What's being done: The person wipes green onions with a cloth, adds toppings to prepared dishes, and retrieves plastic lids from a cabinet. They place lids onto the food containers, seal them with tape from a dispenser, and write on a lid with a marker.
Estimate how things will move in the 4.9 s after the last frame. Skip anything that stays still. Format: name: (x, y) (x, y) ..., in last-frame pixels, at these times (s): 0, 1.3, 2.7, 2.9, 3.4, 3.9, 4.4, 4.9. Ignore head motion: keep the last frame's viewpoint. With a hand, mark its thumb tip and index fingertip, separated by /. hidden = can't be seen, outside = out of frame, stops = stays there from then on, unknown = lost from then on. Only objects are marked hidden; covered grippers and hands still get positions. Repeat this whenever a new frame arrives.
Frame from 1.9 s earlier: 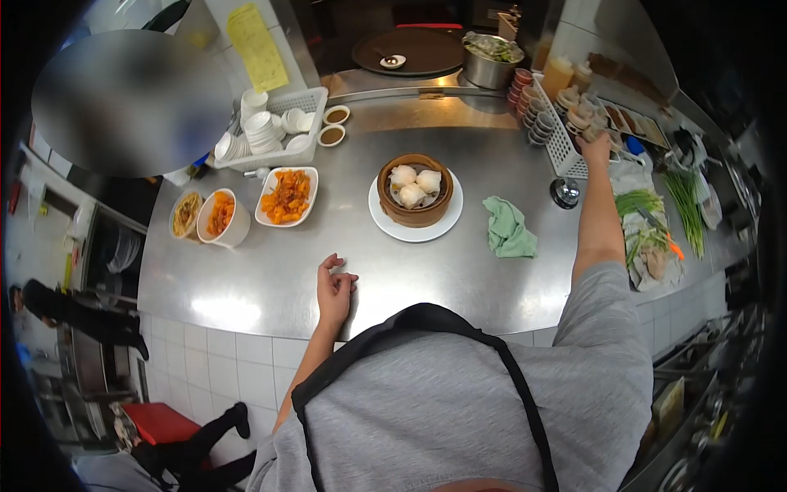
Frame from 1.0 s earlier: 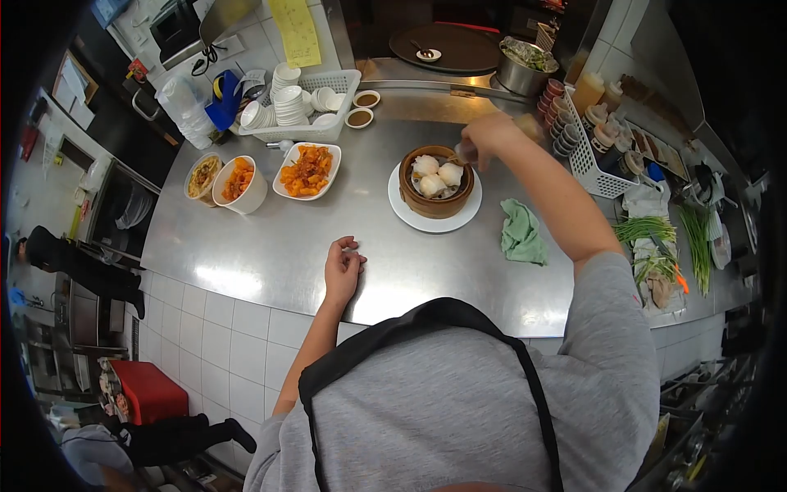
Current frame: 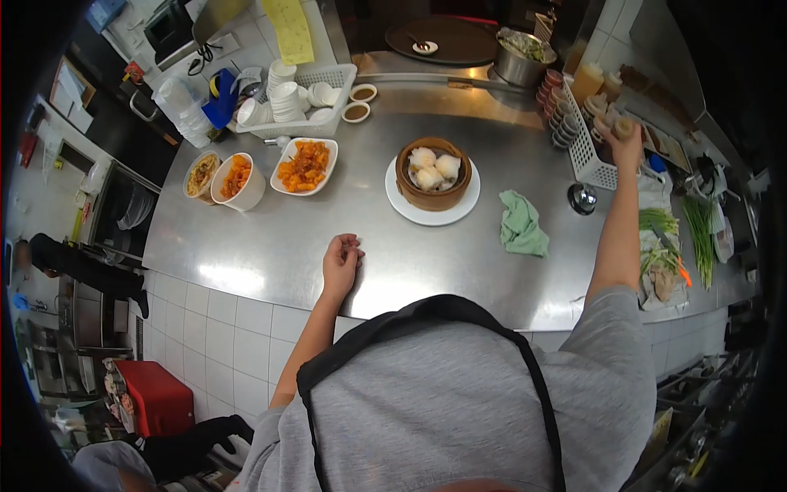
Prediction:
bamboo dumpling steamer on white plate: (433, 175) (430, 108) stops
sauce squeeze bottle: (623, 129) (611, 155) hidden hidden hidden hidden hidden hidden
left hand: (355, 248)/(357, 238) (348, 254)/(350, 248) (353, 256)/(353, 250) (350, 259)/(353, 253) (348, 260)/(356, 253) (280, 209)/(289, 203) (230, 142)/(239, 132) (226, 143)/(234, 136)
right hand: (606, 129)/(626, 120) (465, 96)/(469, 89) (601, 135)/(601, 136) (602, 120)/(603, 123) (522, 46)/(524, 14) outside outside outside

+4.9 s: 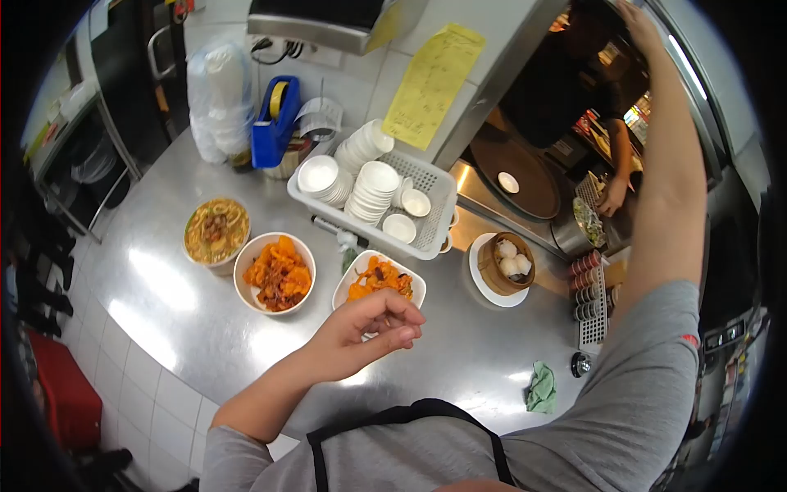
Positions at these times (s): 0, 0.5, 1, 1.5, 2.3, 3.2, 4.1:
white paper order ticket: (611, 60) (531, 116) (407, 210) (336, 71) hidden hidden hidden
left hand: (411, 335)/(418, 321) (405, 330)/(413, 322) (402, 212)/(381, 142) (343, 76)/(326, 54) (170, 436)/(180, 376) (235, 482)/(239, 476) (290, 459)/(289, 450)
right hand: (623, 8)/(621, 7) outside (414, 235)/(437, 242) (439, 377)/(444, 367) (441, 371)/(446, 367) (346, 405)/(348, 396) (350, 385)/(352, 380)

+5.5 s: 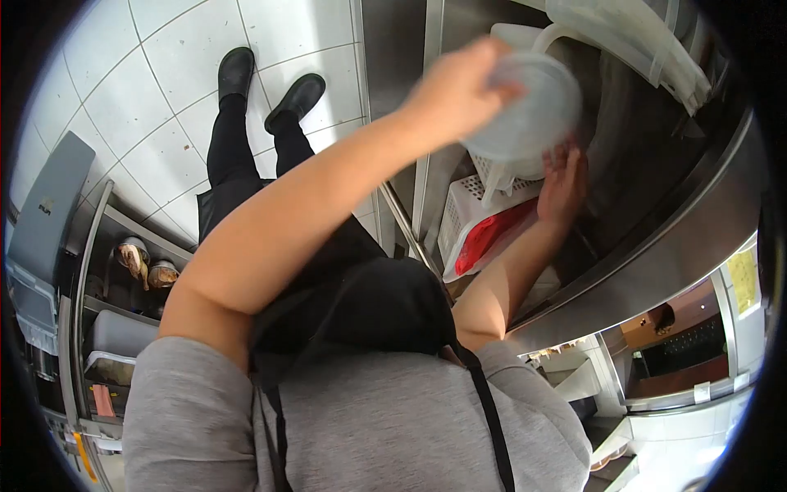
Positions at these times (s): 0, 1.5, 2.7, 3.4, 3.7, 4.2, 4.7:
clear round plastic lid: hidden hidden (500, 191) (739, 373) hidden hidden hidden
frosted round plastic lids: (523, 106) (259, 174) (590, 93) (581, 24) outside hidden hidden
left hand: (520, 90)/(504, 58) (244, 162)/(238, 163) (659, 57)/(665, 56) outside unknown
right hand: (579, 155)/(574, 134) (599, 133)/(600, 137) (497, 242)/(494, 253) (725, 385)/(728, 373) unknown

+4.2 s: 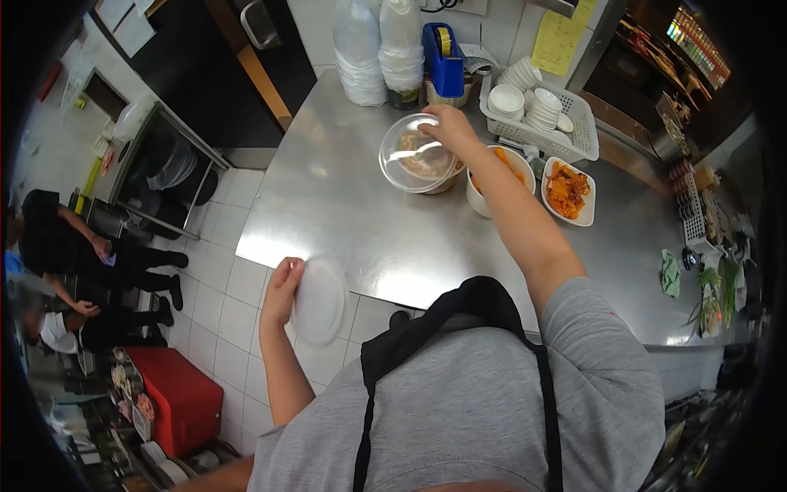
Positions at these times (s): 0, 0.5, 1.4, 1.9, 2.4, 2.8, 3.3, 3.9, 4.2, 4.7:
frosted round plastic lids: (318, 300) (391, 192) (390, 178) (506, 155) (499, 235) (493, 262) (510, 263) (517, 269) (521, 267) (524, 267)
left hand: (302, 264)/(305, 267) (386, 137)/(387, 131) (364, 129)/(356, 117) (478, 177)/(477, 168) (513, 203)/(510, 182) (507, 238)/(507, 229) (522, 244)/(522, 235) (537, 228)/(528, 242) (540, 228)/(529, 244) (536, 239)/(524, 252)
right hand: (422, 128)/(425, 113) (442, 128)/(448, 118) (415, 141)/(419, 122) (523, 138)/(527, 126) (517, 217)/(515, 193) (522, 240)/(522, 219) (535, 244)/(537, 229) (536, 249)/(537, 238) (539, 249)/(542, 239) (545, 253)/(547, 246)

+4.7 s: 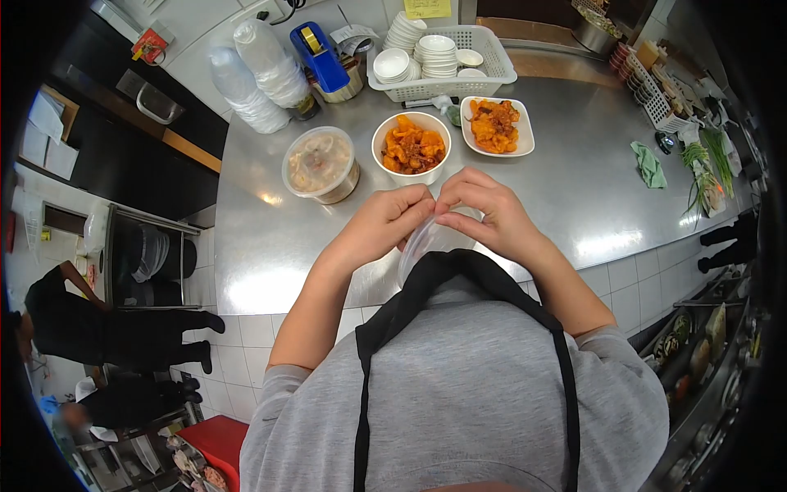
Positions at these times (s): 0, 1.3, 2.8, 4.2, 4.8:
frosted round plastic lids: (430, 240) (413, 140) (433, 118) (411, 169) (391, 202)
round white tub of orange food: (411, 146) (411, 146) (427, 150) (411, 174) (391, 206)
square white bowl of orange food: (497, 127) (497, 127) (497, 127) (497, 127) (414, 139)
left hand: (433, 204)/(430, 222) (418, 131)/(405, 101) (428, 171)/(409, 140) (420, 163)/(407, 130) (395, 195)/(376, 161)
right hand: (447, 216)/(446, 207) (493, 258)/(506, 249) (527, 253)/(538, 240) (540, 122)/(541, 115) (451, 139)/(445, 136)

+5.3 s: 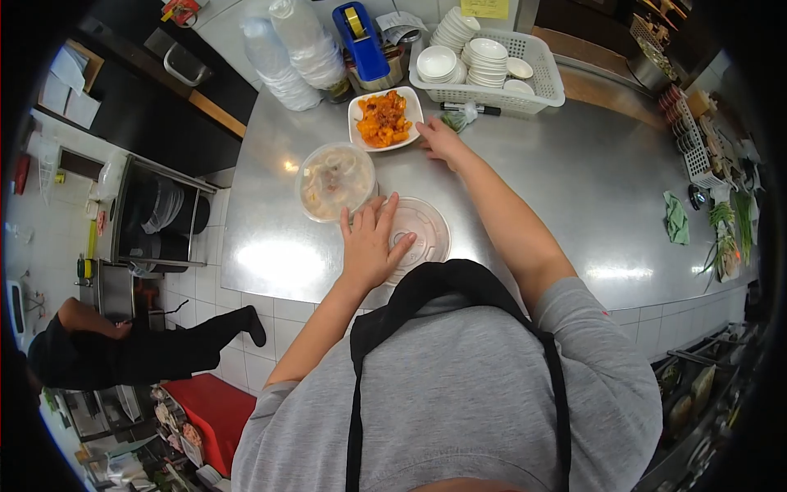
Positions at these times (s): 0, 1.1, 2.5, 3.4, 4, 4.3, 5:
frosted round plastic lids: (408, 239) (499, 200) (489, 233) (480, 256) stops
round white tub of orange food: (408, 242) (497, 208) (488, 238) (479, 260) stops
left hand: (411, 234)/(392, 196) (498, 194)/(486, 165) (495, 193)/(495, 183) (486, 219)/(491, 221) (471, 224)/(480, 217) (470, 227)/(483, 222) (473, 228)/(488, 229)
right hand: (421, 125)/(419, 126) (520, 199)/(545, 181) (517, 203)/(513, 198) (502, 224)/(500, 224) (498, 222)/(497, 219) (498, 225)/(496, 221) (506, 224)/(507, 217)

